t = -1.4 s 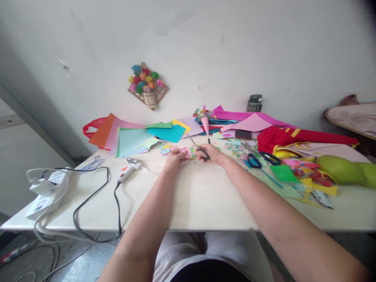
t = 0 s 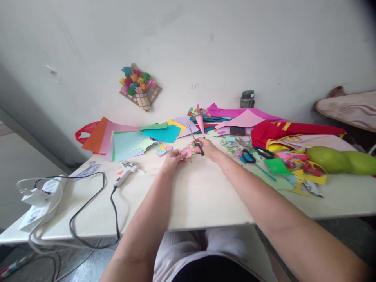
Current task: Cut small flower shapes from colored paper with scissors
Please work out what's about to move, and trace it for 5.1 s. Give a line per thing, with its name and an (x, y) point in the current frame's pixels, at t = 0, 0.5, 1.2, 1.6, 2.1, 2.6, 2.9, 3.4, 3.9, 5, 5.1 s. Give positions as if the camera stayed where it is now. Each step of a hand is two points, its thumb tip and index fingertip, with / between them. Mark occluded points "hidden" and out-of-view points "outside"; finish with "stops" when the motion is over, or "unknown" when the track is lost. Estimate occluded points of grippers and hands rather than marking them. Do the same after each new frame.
black-handled scissors: (196, 143) (194, 145) (194, 151) stops
small pink paper piece: (186, 154) (186, 150) (179, 147) stops
left hand: (187, 153)/(185, 156) (186, 151)/(184, 154) (180, 148)/(176, 151) stops
right hand: (192, 150)/(193, 144) (191, 152)/(189, 145) (191, 154)/(197, 157) (190, 159)/(194, 159) (189, 159)/(194, 159) (188, 159)/(193, 159) stops

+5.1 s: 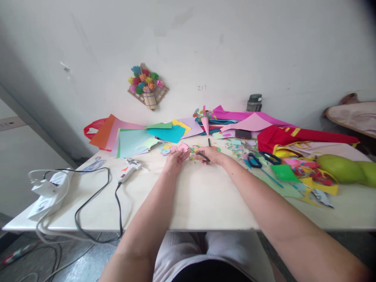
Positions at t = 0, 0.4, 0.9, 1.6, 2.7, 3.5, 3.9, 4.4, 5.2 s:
black-handled scissors: (197, 154) (197, 154) (197, 154) (197, 154) (196, 153) (197, 154) (197, 154) (200, 147) (200, 144)
small pink paper piece: (184, 147) (184, 147) (184, 149) (185, 150) (186, 152) (187, 151) (184, 151) (189, 155) (192, 154)
left hand: (183, 150)/(182, 150) (183, 150)/(182, 150) (184, 150)/(183, 150) (185, 149)/(182, 151) (186, 150)/(185, 150) (186, 150)/(186, 150) (185, 149)/(182, 150) (191, 151)/(188, 155) (192, 153)/(189, 155)
right hand: (192, 160)/(196, 158) (193, 160)/(195, 158) (193, 160)/(197, 159) (193, 160)/(197, 160) (192, 159)/(197, 159) (193, 160)/(196, 159) (193, 160)/(197, 159) (195, 156)/(197, 151) (197, 151)/(196, 145)

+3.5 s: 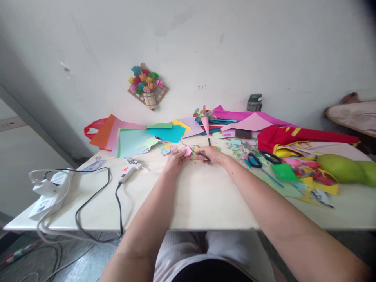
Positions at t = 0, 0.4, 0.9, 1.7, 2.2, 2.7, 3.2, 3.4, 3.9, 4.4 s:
black-handled scissors: (197, 154) (197, 154) (200, 147) (200, 144) (199, 149) (198, 152) stops
right hand: (193, 160)/(197, 159) (193, 160)/(197, 159) (196, 156)/(197, 151) (197, 151)/(196, 145) (193, 155)/(197, 154) (193, 158)/(198, 158) stops

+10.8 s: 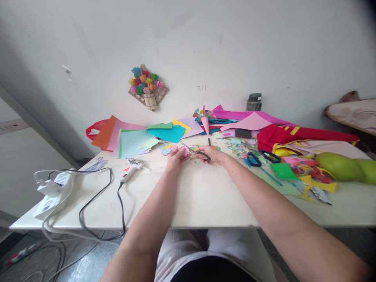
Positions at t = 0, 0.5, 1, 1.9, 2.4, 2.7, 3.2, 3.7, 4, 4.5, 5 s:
black-handled scissors: (196, 152) (201, 149) (200, 146) (201, 144) (199, 143) (198, 148) (197, 150) stops
small pink paper piece: (184, 151) (187, 152) (194, 156) (191, 151) (189, 148) (185, 145) stops
left hand: (186, 148)/(184, 150) (189, 149)/(186, 153) (195, 153)/(191, 156) (192, 151)/(189, 154) (190, 150)/(187, 153) (187, 148)/(182, 151) stops
right hand: (193, 157)/(195, 156) (196, 158)/(198, 153) (196, 155)/(196, 147) (196, 151)/(198, 144) (193, 151)/(196, 145) (194, 154)/(196, 153) (194, 154)/(197, 156) stops

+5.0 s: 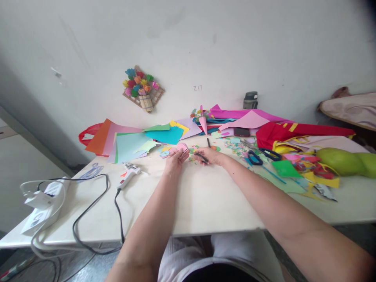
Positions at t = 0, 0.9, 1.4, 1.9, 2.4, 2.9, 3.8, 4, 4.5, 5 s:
right hand: (192, 159)/(195, 158) (194, 154)/(194, 155) (193, 157)/(193, 155) (192, 150)/(193, 158) (192, 150)/(194, 156) (191, 153)/(194, 156) (192, 153)/(194, 157) (192, 156)/(193, 156) (191, 153)/(194, 157) (190, 157)/(194, 157)

